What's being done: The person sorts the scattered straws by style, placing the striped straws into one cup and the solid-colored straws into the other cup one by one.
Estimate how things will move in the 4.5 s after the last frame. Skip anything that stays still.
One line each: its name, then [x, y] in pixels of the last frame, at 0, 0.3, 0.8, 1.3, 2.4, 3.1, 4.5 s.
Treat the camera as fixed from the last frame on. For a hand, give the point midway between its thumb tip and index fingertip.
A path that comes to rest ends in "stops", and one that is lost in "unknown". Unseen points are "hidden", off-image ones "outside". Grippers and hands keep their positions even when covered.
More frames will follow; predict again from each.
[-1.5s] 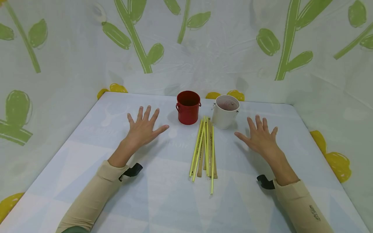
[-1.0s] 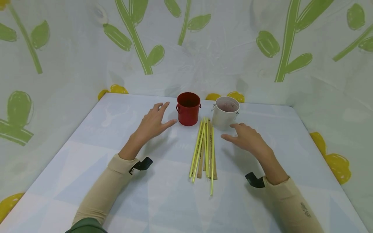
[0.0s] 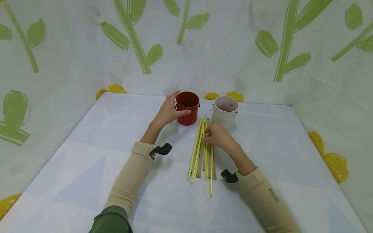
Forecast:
yellow wrapped straw: [206, 148] [206, 147] [203, 147] [205, 148] [205, 148] [206, 139] [205, 115]
right hand: [201, 138] [201, 138] [199, 140] [199, 142] [200, 140] [202, 136] [204, 113]

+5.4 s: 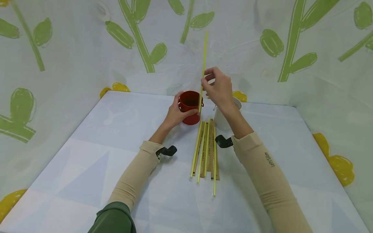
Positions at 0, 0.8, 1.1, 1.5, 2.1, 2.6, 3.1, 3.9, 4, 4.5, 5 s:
yellow wrapped straw: [203, 73] [204, 64] [203, 74] [200, 79] [198, 84] [197, 84] [196, 85] [196, 89] stops
right hand: [202, 75] [202, 73] [201, 78] [199, 83] [196, 87] [195, 88] [195, 87] [196, 89] [197, 90] [205, 101] [207, 108]

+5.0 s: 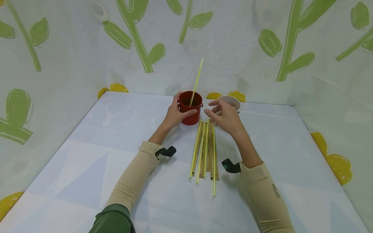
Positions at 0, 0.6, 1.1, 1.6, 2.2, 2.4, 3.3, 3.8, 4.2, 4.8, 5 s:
yellow wrapped straw: [214, 161] [214, 161] [214, 161] [214, 161] [214, 159] [214, 160] [215, 158] [216, 155] [216, 152] [216, 147] [215, 145]
right hand: [206, 108] [207, 118] [210, 130] [211, 136] [211, 140] [211, 140] [211, 139] [210, 134] [211, 130] [211, 126] [211, 124]

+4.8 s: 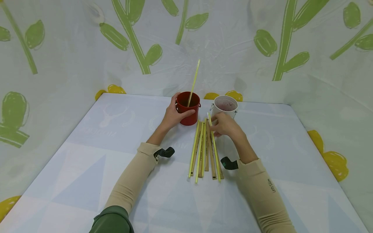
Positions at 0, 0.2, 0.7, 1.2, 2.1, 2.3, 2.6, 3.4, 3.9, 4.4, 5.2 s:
yellow wrapped straw: [214, 147] [213, 144] [210, 138] [208, 129] [205, 116] [205, 108] [204, 96] [203, 67] [199, 78] [195, 89] [185, 90]
right hand: [209, 126] [209, 124] [208, 118] [208, 106] [206, 96] [205, 91] [204, 79] [204, 57] [199, 69] [195, 83] [194, 91]

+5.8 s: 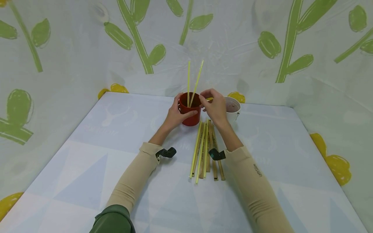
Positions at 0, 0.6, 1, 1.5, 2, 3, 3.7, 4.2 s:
right hand: [199, 95] [202, 105] [201, 107] [200, 111] [198, 116] [194, 128] [194, 134] [196, 137]

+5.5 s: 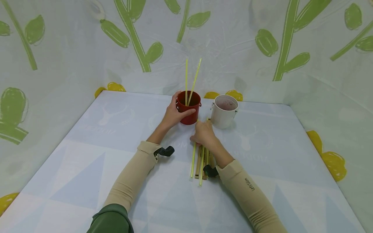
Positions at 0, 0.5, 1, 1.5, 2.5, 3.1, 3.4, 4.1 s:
yellow wrapped straw: [194, 148] [194, 148] [193, 149] [194, 145] [199, 138] [201, 131] [201, 126] [202, 110]
right hand: [192, 140] [192, 140] [192, 136] [193, 132] [197, 123] [199, 118] [200, 113] [202, 101]

